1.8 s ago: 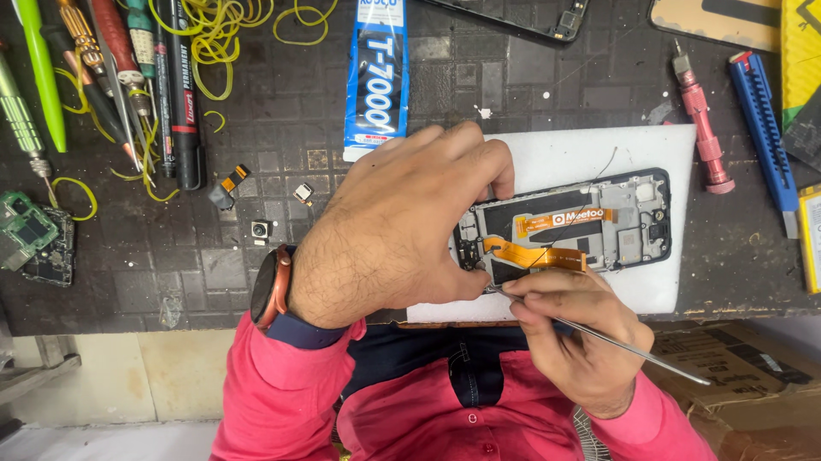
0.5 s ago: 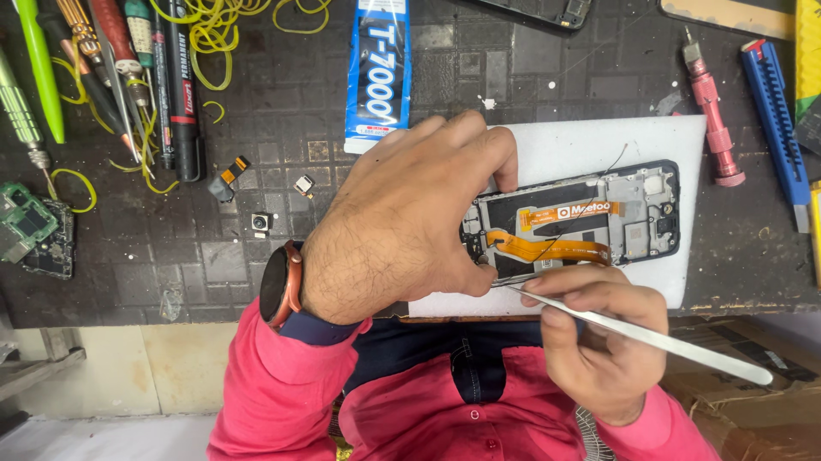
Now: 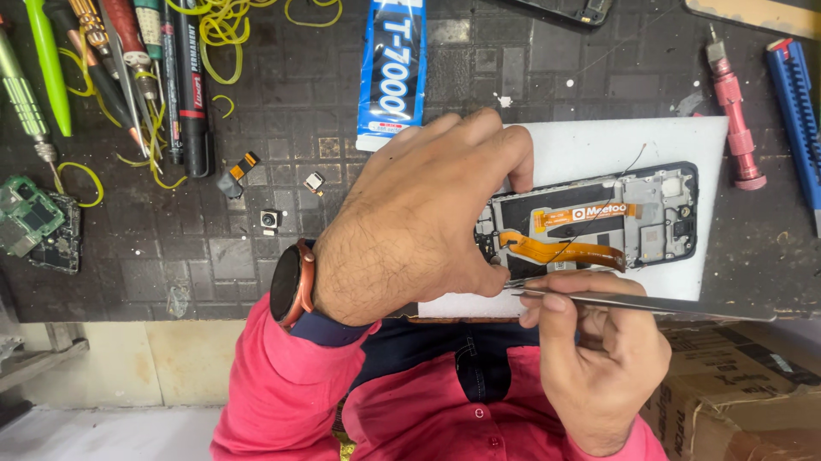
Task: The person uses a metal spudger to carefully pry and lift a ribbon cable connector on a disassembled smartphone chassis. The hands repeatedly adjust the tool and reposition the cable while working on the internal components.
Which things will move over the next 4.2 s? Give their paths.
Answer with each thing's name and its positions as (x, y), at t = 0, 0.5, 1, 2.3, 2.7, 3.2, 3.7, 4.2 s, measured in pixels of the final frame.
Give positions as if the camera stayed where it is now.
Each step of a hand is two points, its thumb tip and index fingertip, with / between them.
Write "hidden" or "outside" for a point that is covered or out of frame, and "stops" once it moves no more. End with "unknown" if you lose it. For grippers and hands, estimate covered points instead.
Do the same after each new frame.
right hand: (553, 291)/(561, 280) (545, 286)/(557, 274) (545, 286)/(557, 274) (539, 286)/(551, 278) stops

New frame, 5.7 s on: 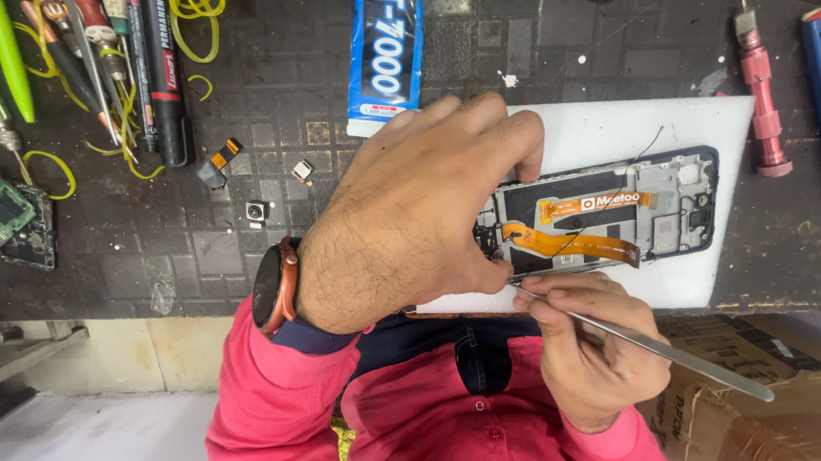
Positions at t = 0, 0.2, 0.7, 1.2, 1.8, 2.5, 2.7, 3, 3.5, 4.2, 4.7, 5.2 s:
metal tweezers: (640, 339) (639, 339) (640, 339) (638, 339) (628, 358) (628, 362) (628, 362) (634, 358) (632, 355) (631, 358) (621, 361) (621, 359)
right hand: (543, 291)/(566, 289) (541, 290)/(566, 289) (542, 288)/(567, 287) (537, 290)/(564, 288) (544, 299)/(574, 296) (540, 297)/(569, 298) (538, 297)/(567, 298) (535, 292)/(564, 291) (522, 285)/(551, 286) stops

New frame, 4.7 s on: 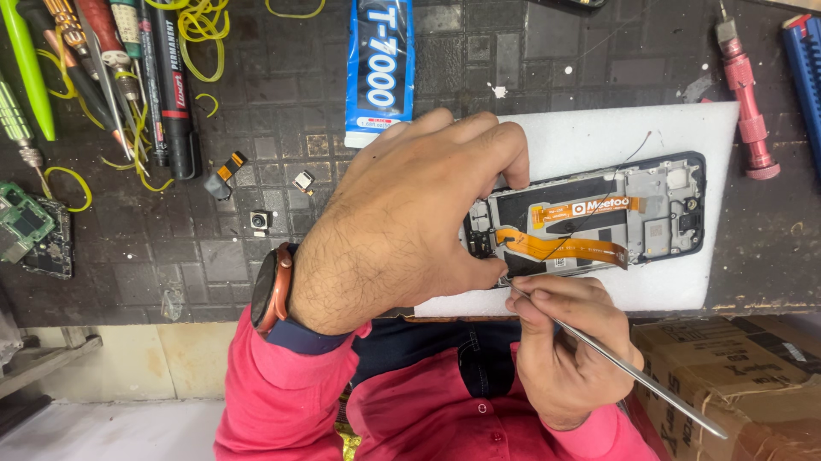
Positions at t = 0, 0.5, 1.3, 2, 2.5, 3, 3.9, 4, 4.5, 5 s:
metal tweezers: (616, 360) (615, 358) (658, 368) (669, 263) (677, 183) (656, 266) (638, 430) (591, 404) (549, 348) (538, 346)
thin black antenna cable: (594, 206) (594, 206) (594, 206) (594, 206) (583, 207) (580, 244) (572, 315) (573, 308) (581, 288) (574, 289)
left hand: (492, 264)/(505, 184) (493, 264)/(505, 184) (494, 268)/(509, 189) (496, 292)/(523, 220) (502, 297)/(530, 226) (490, 280)/(515, 211) (493, 286)/(514, 210) stops
right hand: (522, 285)/(549, 292) (522, 288)/(548, 291) (564, 329)/(588, 312) (764, 299)/(782, 274) (635, 196)/(659, 176) (662, 266)/(679, 262) (565, 363)/(623, 343) (537, 356)/(586, 333) (521, 318)/(528, 298) (528, 318)/(517, 302)

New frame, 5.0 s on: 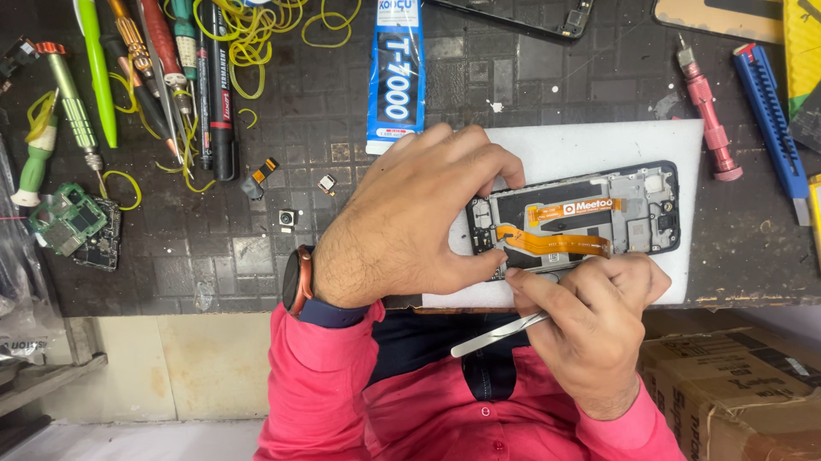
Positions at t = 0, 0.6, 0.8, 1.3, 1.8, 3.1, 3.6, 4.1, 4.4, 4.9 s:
metal tweezers: (536, 319) (546, 314) (548, 310) (601, 299) (761, 333) (617, 334) (615, 332) (620, 328) (622, 320) (615, 320)
thin black antenna cable: (567, 266) (576, 264) (578, 263) (568, 267) (594, 266) (588, 259) stops
right hand: (527, 297)/(516, 276) (513, 288)/(531, 271) (523, 286)/(538, 266) (572, 269)/(586, 259) (703, 317)/(717, 298) (553, 297)/(571, 295) (551, 293)/(570, 294) (547, 288)/(566, 285) stops

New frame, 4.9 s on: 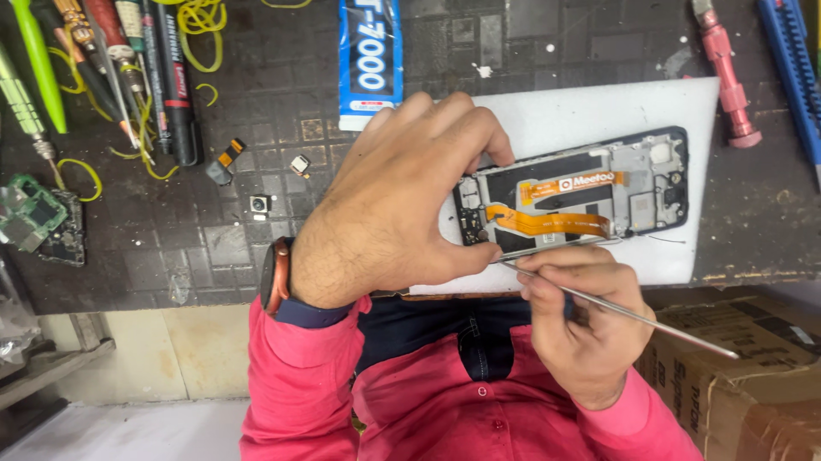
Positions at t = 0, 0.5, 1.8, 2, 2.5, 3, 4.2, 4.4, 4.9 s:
metal tweezers: (618, 309) (629, 315) (641, 315) (651, 313) (650, 314) (682, 319) (616, 312) (615, 310) (612, 322)
left hand: (488, 247)/(496, 163) (487, 252)/(494, 165) (491, 257)/(491, 162) (489, 255)/(492, 162) (499, 258)/(493, 159) (500, 261)/(493, 162) (484, 250)/(491, 162) stops
right hand: (541, 276)/(562, 273) (553, 284)/(575, 274) (560, 274)/(585, 265) (568, 271)/(594, 262) (566, 272)/(597, 264) (593, 268)/(623, 264) (541, 279)/(567, 272) (538, 277)/(564, 270) (531, 283)/(560, 280)

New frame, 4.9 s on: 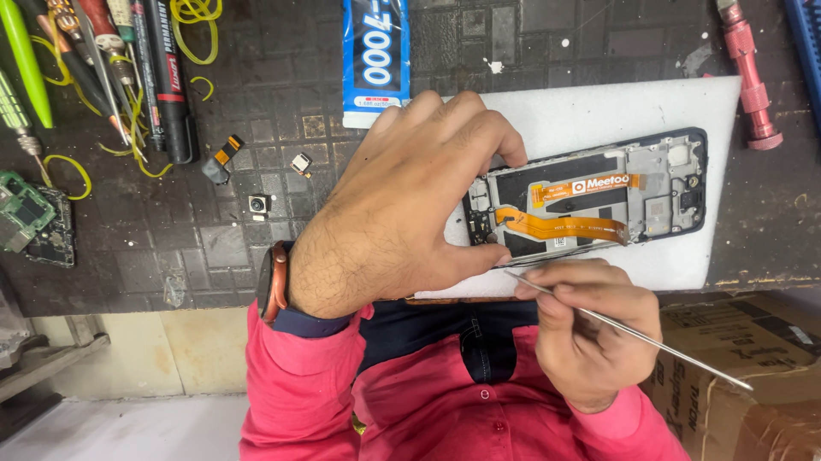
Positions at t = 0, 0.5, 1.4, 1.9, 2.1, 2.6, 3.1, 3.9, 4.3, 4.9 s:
metal tweezers: (629, 329) (619, 334) (622, 330) (618, 335) (618, 336) (621, 330) (633, 321) (631, 322) (630, 323) (616, 346)
right hand: (544, 286)/(574, 283) (540, 286)/(572, 285) (545, 283)/(578, 284) (535, 281)/(573, 283) (533, 280)/(571, 283) (535, 278)/(570, 281) (555, 284)/(587, 279) (549, 283)/(582, 275) (545, 281)/(576, 273) (529, 278)/(552, 275)

